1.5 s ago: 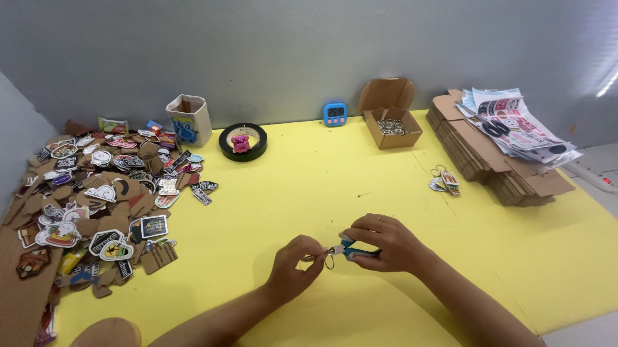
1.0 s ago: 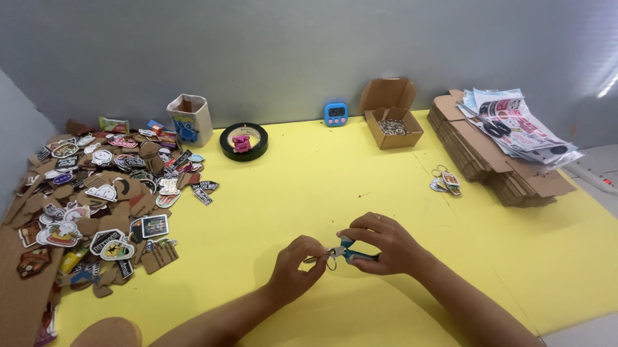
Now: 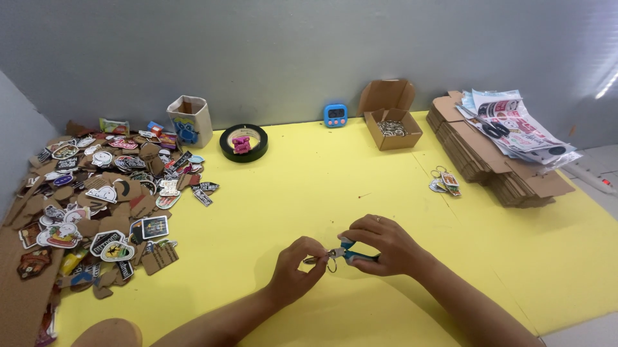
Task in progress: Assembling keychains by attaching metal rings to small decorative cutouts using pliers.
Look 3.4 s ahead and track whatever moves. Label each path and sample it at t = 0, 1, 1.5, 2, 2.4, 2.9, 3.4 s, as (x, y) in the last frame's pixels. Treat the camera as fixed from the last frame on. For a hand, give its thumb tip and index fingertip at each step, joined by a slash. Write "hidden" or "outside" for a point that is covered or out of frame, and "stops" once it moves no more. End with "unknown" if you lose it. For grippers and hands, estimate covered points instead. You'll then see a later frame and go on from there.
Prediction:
cutout keychain with metal ring: (322, 259) (314, 244) (325, 249) (333, 248) (345, 238) (438, 187) (447, 188)
left hand: (324, 255)/(324, 258) (321, 240)/(318, 241) (322, 249)/(324, 249) (327, 249)/(327, 250) (333, 255)/(327, 237) (324, 250)/(326, 242) (322, 250)/(326, 242)
right hand: (348, 256)/(342, 239) (339, 264)/(341, 239) (337, 250)/(339, 250) (351, 244)/(352, 247) (356, 225)/(356, 230) (444, 170)/(445, 174) (457, 175)/(458, 179)

